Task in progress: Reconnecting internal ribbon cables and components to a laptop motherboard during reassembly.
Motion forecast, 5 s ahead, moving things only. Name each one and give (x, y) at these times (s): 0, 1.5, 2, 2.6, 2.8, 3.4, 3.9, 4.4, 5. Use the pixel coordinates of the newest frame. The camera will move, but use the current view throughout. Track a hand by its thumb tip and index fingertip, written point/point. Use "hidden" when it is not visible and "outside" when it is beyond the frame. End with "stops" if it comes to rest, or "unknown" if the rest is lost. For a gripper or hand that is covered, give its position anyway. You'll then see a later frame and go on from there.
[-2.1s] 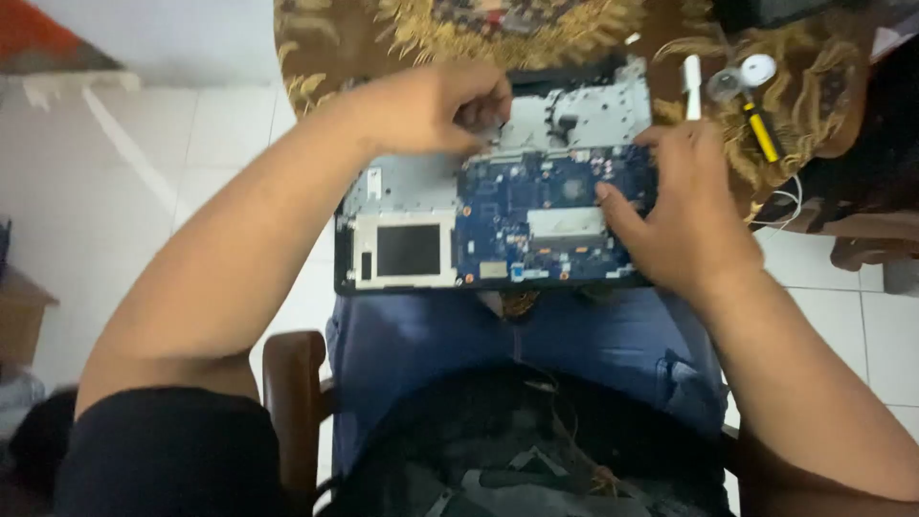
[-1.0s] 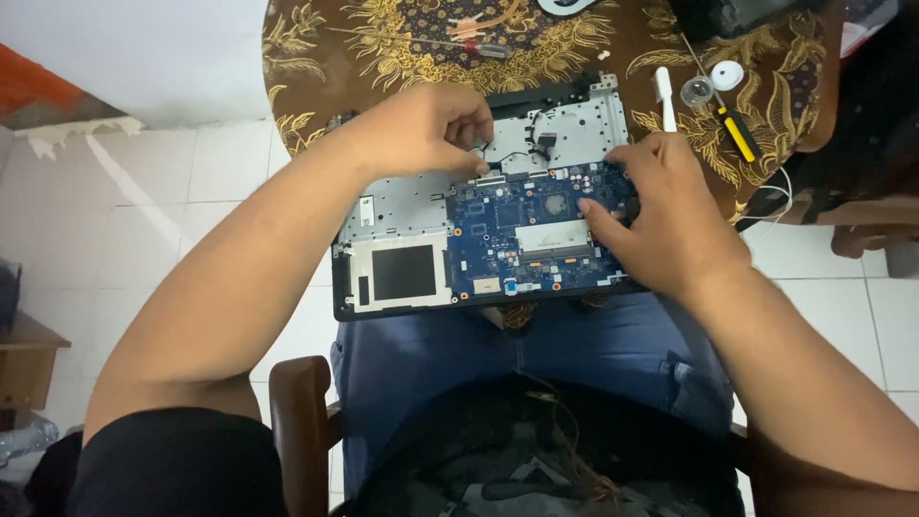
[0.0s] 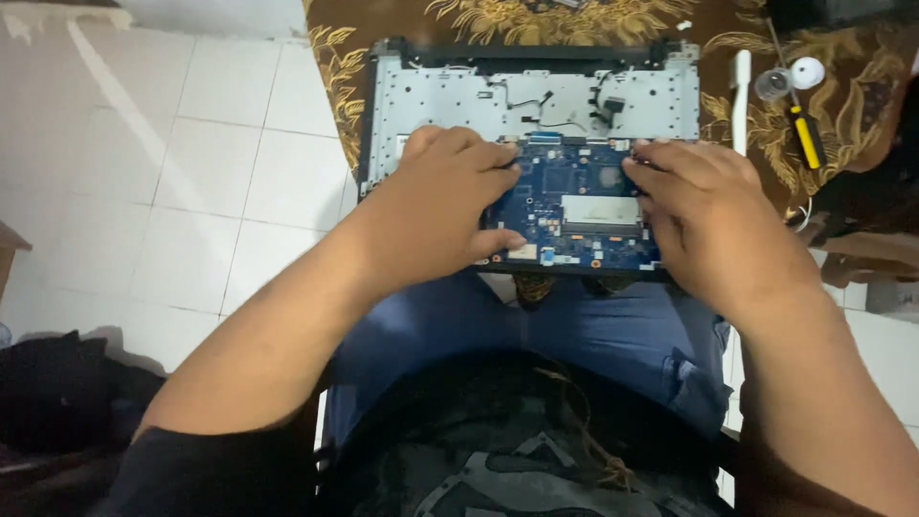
left hand: (522, 243)/(518, 174) (541, 245)/(535, 224) (540, 227)/(535, 246) (532, 217)/(526, 261) (537, 241)/(541, 245) (532, 251)/(538, 186) (533, 256)/(535, 185) (527, 251)/(540, 207) (535, 227)/(532, 241)
right hand: (649, 208)/(625, 166) (555, 290)/(558, 287) (549, 308)/(552, 291) (551, 280)/(563, 284) (549, 271)/(555, 269) (555, 279)/(561, 270) (563, 282)/(564, 275) (553, 280)/(564, 271) (551, 273)/(581, 300)

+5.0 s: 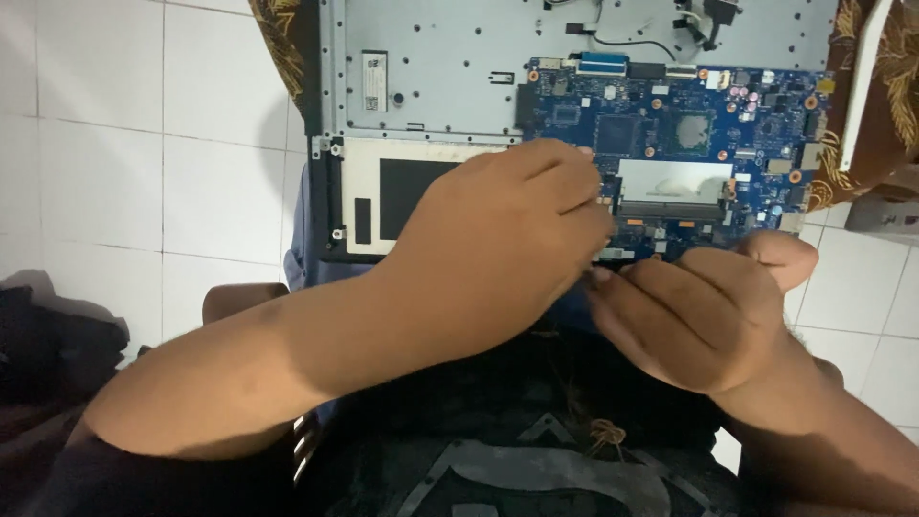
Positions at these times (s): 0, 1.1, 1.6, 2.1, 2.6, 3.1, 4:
left hand: (587, 223)/(581, 242) (577, 233)/(591, 217) (555, 274)/(571, 222) (553, 259)/(569, 222) (550, 235)/(569, 223) (558, 238)/(576, 217) (577, 302)/(618, 159)
right hand: (592, 271)/(632, 309) (597, 274)/(607, 270) (599, 279)/(613, 271) (603, 276)/(613, 263) (607, 262)/(614, 259) (610, 268)/(602, 255) (877, 173)/(902, 159)

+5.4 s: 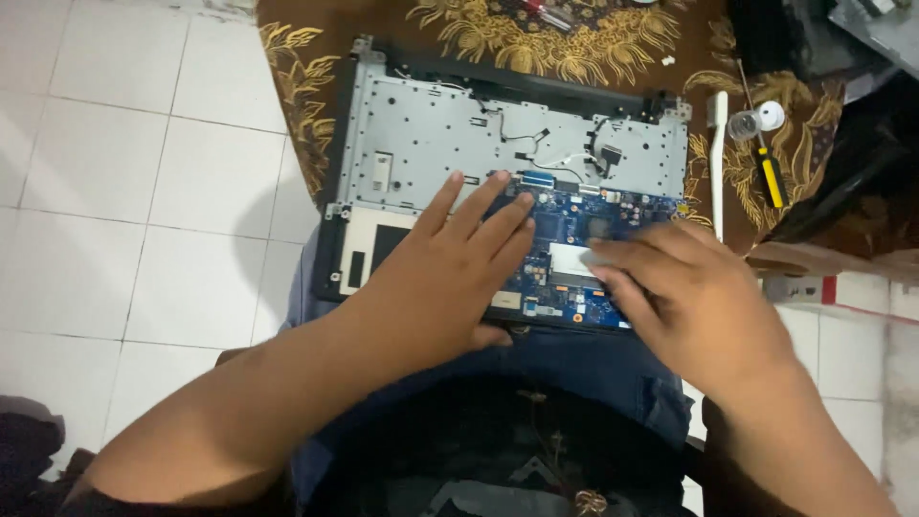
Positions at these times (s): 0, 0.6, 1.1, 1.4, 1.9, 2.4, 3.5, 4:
thin black and white antenna wires: (553, 165) (532, 160) (551, 161) (547, 160) (540, 167) (532, 156) (534, 163) (533, 155)
left hand: (507, 347)/(532, 229) (522, 335)/(519, 230) (514, 204)/(547, 188) (516, 172)/(520, 197) (524, 194)/(512, 207) (498, 171)/(481, 203) (498, 178)/(491, 208) (495, 180)/(491, 202)
right hand: (602, 275)/(592, 255) (534, 192)/(537, 172) (550, 170)/(548, 168) (554, 164)/(551, 172) (552, 168)/(547, 175) (540, 173)/(541, 168) (537, 183)/(543, 175) (541, 171)/(545, 173)

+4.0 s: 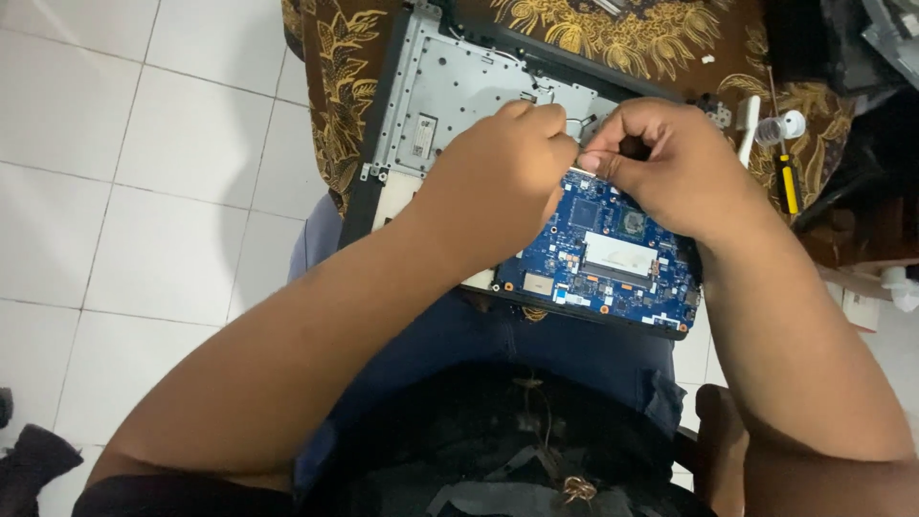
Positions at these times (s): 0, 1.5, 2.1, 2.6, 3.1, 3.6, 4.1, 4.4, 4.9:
open laptop chassis with blue motherboard: (531, 175) (547, 174) (547, 176) (546, 176) (544, 174) (548, 176) (544, 174) (553, 177) (553, 177)
black display cable with flat connector: (656, 153) (656, 153) (646, 152) (640, 152) (646, 158) (652, 165) (648, 172) stops
thin black and white antenna wires: (580, 144) (614, 151) (618, 144) (616, 144) (614, 145) (619, 147) (643, 157) (648, 155) (657, 153)
left hand: (541, 166)/(538, 188) (580, 262)/(577, 177) (582, 266)/(562, 188) (585, 267)/(561, 195) (577, 266)/(566, 182) (580, 265)/(574, 179) (581, 266)/(627, 174) (670, 231)/(657, 165) (654, 185)/(638, 163)
right hand: (583, 160)/(588, 163) (672, 195)/(683, 178) (650, 164)/(662, 154) (646, 148)/(645, 136) (657, 163)/(657, 164) (648, 155)/(644, 159) (650, 162)/(648, 168) (659, 159)/(649, 168) (652, 159)/(660, 179)

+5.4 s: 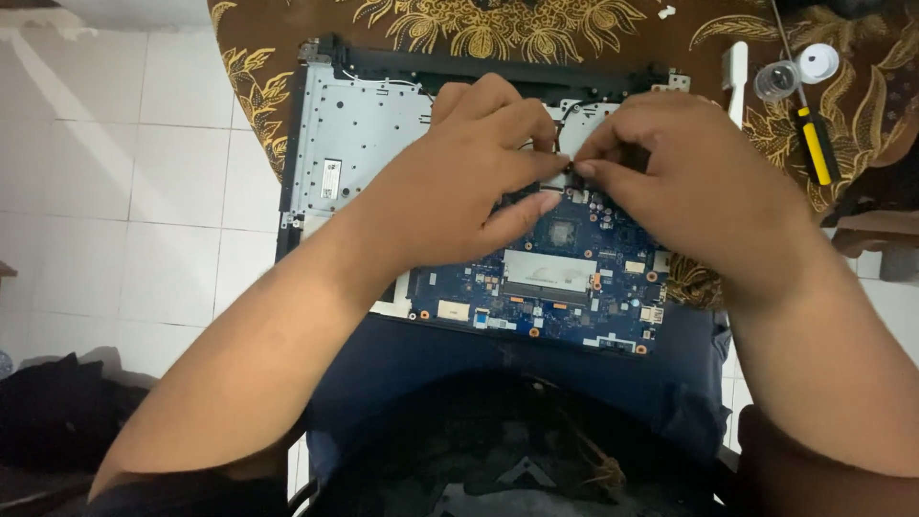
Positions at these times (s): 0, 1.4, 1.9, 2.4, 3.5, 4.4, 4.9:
black display cable with flat connector: (573, 171) (548, 171) (557, 175) (561, 177) (544, 174) stops
thin black and white antenna wires: (563, 155) (534, 150) hidden hidden (529, 156) stops
left hand: (554, 201)/(559, 172) (521, 193)/(511, 206) (545, 189)/(534, 190) (530, 188)/(534, 196) (517, 193)/(514, 190) (521, 200)/(509, 192) (522, 204)/(509, 192)
right hand: (583, 164)/(583, 174) (568, 159)/(576, 176) (571, 156)/(584, 183) (568, 153)/(586, 191) (554, 175)/(573, 189) (561, 171)/(571, 179) (561, 177)/(575, 191)

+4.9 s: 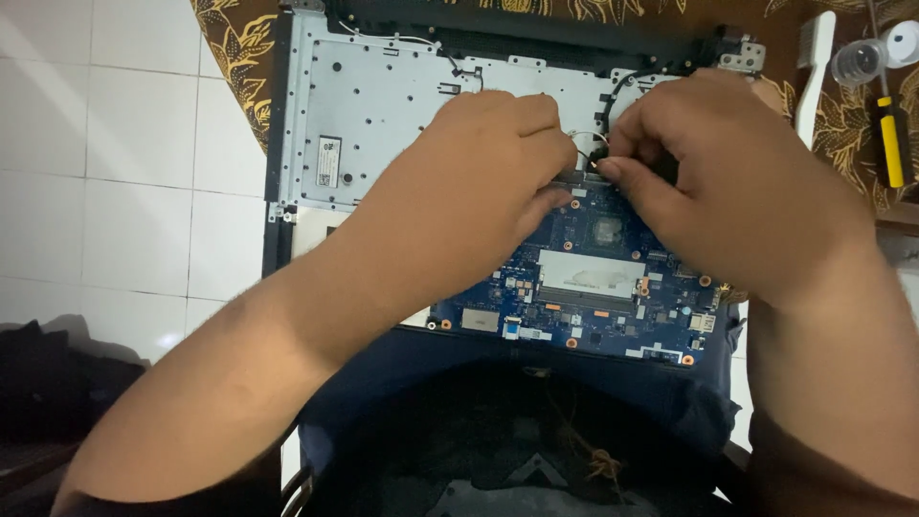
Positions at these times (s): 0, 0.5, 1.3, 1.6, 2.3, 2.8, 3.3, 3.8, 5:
thin black and white antenna wires: (584, 141) (588, 142) (590, 148) (590, 148) (588, 146) (582, 143) (580, 145) (579, 140) (567, 147)
left hand: (566, 197)/(551, 183) (568, 194)/(552, 183) (582, 229)/(585, 166) (583, 226)/(582, 179) (583, 225)/(578, 177) (573, 210)/(564, 189) (570, 206)/(560, 197) (580, 213)/(578, 210) (561, 209)/(586, 186)
right hand: (611, 165)/(624, 182) (615, 165)/(634, 181) (635, 149)/(612, 137) (633, 148)/(616, 150) (642, 162)/(603, 154) (618, 170)/(603, 157) (616, 176)/(594, 161) (630, 196)/(608, 95) (605, 153)/(589, 135)

